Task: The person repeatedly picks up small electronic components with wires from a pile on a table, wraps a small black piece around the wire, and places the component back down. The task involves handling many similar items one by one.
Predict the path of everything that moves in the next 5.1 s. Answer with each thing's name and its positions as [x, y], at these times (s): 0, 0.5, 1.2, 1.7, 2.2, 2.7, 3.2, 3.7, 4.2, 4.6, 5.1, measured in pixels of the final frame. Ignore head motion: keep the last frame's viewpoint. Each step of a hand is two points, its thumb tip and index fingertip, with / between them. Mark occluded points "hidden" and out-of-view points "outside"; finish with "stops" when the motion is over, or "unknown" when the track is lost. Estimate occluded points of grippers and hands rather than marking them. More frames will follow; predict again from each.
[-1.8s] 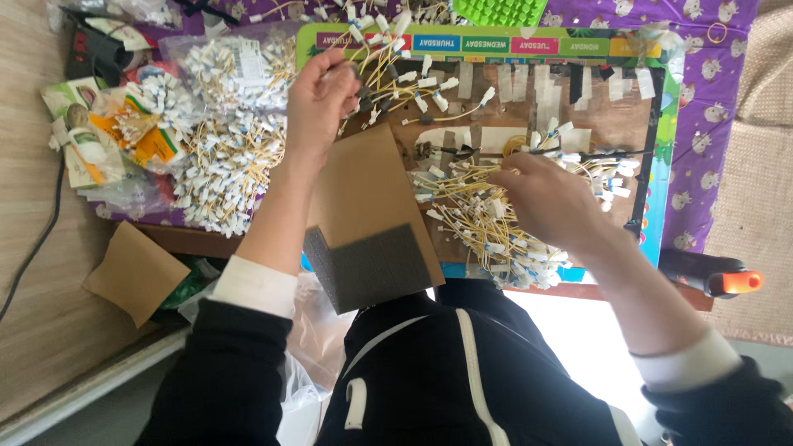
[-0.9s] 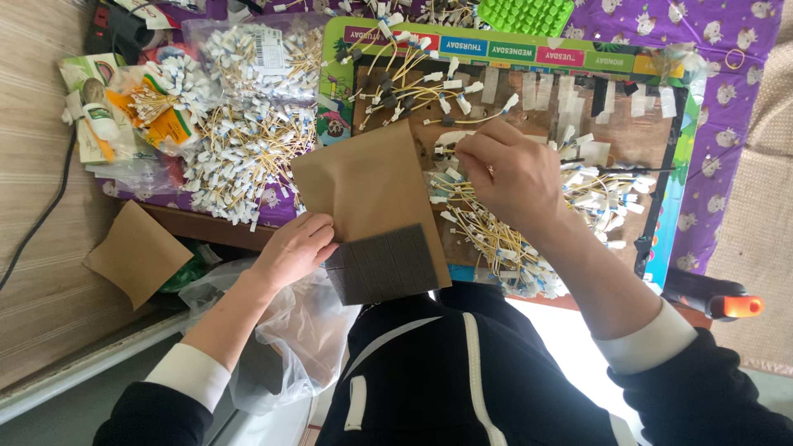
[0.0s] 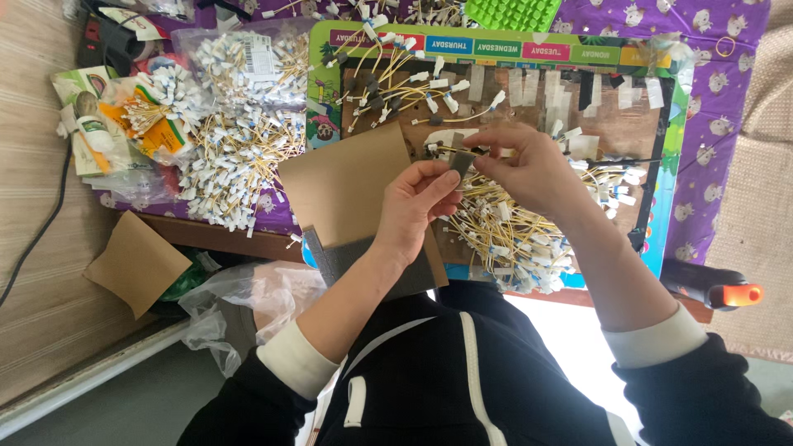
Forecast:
yellow wire with white connectors: [471, 152] [473, 154] [487, 161] [485, 159] [484, 169] [395, 118] [393, 93] hidden hidden hidden hidden
small black foam strip: [461, 164] [459, 162] [473, 153] [476, 155] [480, 168] [378, 116] [377, 100] hidden hidden hidden hidden
yellow wire with white connectors: hidden hidden hidden hidden hidden hidden hidden [513, 222] [457, 145] [449, 145] [444, 145]
small black foam strip: hidden hidden hidden hidden hidden hidden hidden [323, 244] [319, 249] [362, 192] [422, 152]
left hand: [450, 179]/[449, 170] [454, 166]/[451, 169] [427, 123]/[473, 148] [459, 161]/[469, 144] [470, 191]/[480, 132] [411, 122]/[401, 113] [333, 245]/[339, 226] [317, 253]/[320, 225] [317, 255]/[311, 237] [358, 207]/[345, 198] [425, 174]/[406, 158]
right hand: [472, 162]/[463, 142] [476, 165]/[471, 150] [496, 163]/[496, 158] [499, 167]/[499, 161] [503, 176]/[500, 180] [529, 148]/[524, 133] [541, 243]/[511, 232] [521, 225]/[514, 219] [459, 145]/[458, 143] [452, 150]/[454, 151] [449, 153]/[451, 153]

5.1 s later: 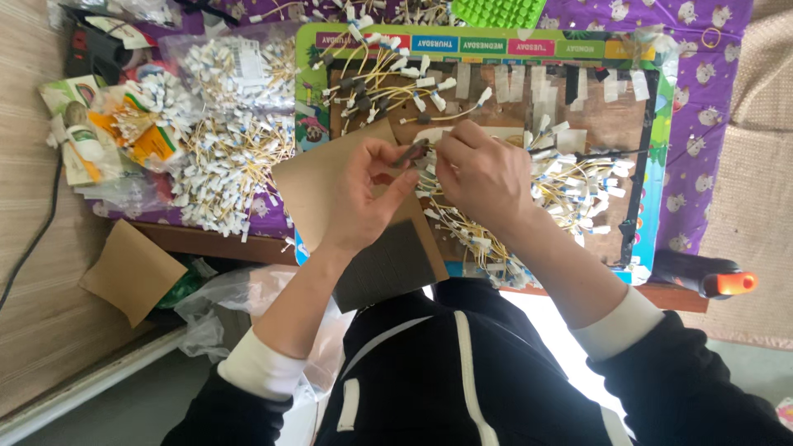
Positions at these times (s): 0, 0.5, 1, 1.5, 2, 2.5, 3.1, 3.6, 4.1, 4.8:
yellow wire with white connectors: [435, 146] [456, 151] [461, 151] [462, 153] [467, 175] [463, 178] [420, 151] hidden hidden hidden
small black foam strip: [413, 154] [445, 164] [450, 157] [452, 161] [457, 179] [456, 176] [412, 151] hidden hidden hidden
yellow wire with white connectors: hidden hidden hidden hidden hidden hidden hidden hidden [505, 239] [452, 148]
small black foam strip: hidden hidden hidden hidden hidden hidden hidden hidden [324, 264] [342, 229]
left hand: [417, 176]/[398, 160] [437, 179]/[431, 179] [444, 171]/[441, 175] [443, 158]/[445, 182] [441, 165]/[462, 157] [410, 145]/[444, 134] [440, 153]/[440, 146] [347, 208]/[350, 192] [327, 276]/[317, 254] [341, 237]/[329, 234]
right hand: [440, 154]/[442, 154] [467, 159]/[462, 132] [467, 158]/[462, 143] [469, 154]/[473, 150] [474, 168]/[475, 163] [476, 181]/[474, 175] [503, 181]/[497, 165] [520, 239]/[495, 232] [521, 254]/[514, 250] [454, 151]/[453, 143]

